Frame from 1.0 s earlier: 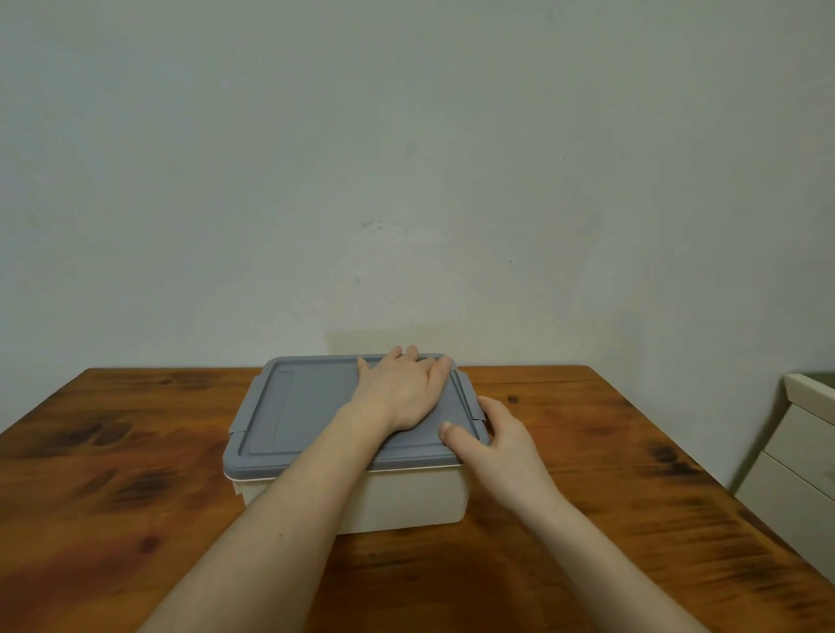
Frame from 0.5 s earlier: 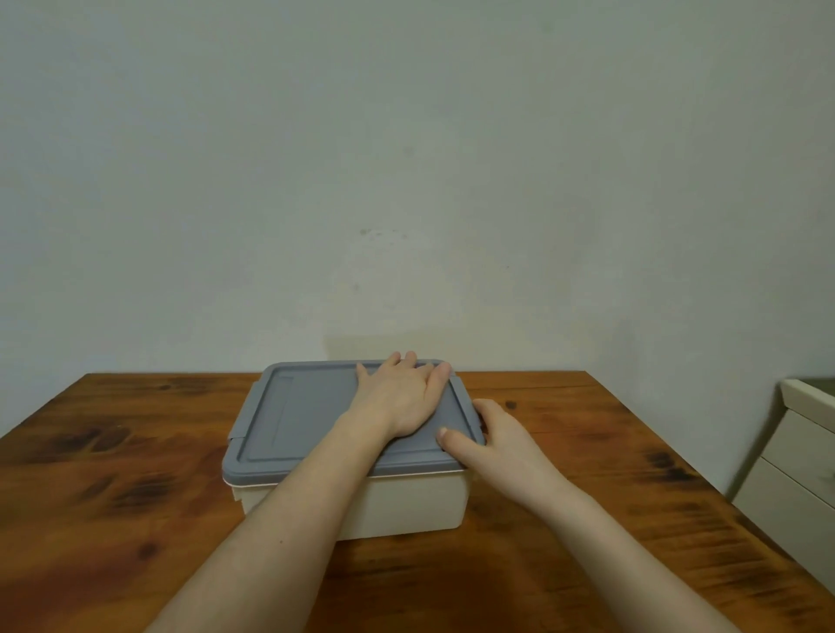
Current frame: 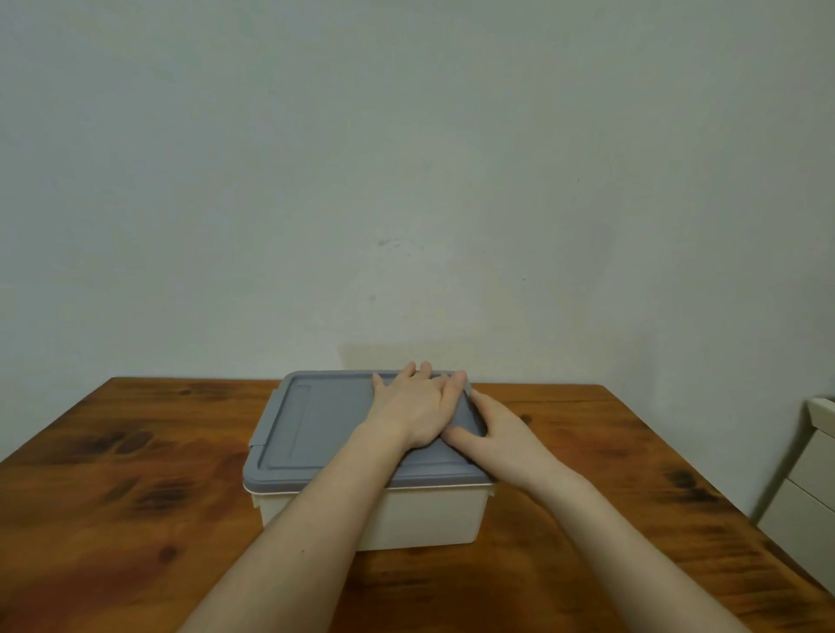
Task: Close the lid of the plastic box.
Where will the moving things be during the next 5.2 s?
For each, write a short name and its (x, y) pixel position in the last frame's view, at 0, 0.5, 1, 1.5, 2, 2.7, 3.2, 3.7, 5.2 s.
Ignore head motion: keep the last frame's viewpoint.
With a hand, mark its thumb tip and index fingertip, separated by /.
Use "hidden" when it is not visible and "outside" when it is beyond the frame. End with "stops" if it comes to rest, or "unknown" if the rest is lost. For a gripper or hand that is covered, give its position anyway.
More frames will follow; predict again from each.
cream plastic box with gray lid: (370, 459) (374, 464) (377, 477) (373, 478) (383, 464) (391, 436) (393, 417) (392, 407) (391, 390)
left hand: (457, 374)/(450, 374) (417, 384)/(401, 399) (288, 511)/(284, 462) (280, 545)/(284, 451) (294, 526)/(299, 437) (313, 484)/(315, 407) (318, 463)/(322, 391) (321, 450)/(326, 382) (334, 431)/(333, 368)
right hand: (434, 418)/(437, 392) (454, 456)/(463, 447) (472, 497)/(473, 438) (462, 532)/(457, 443) (462, 521)/(459, 433) (451, 492)/(459, 409) (444, 470)/(457, 393) (439, 459)/(454, 383) (437, 438)/(448, 370)

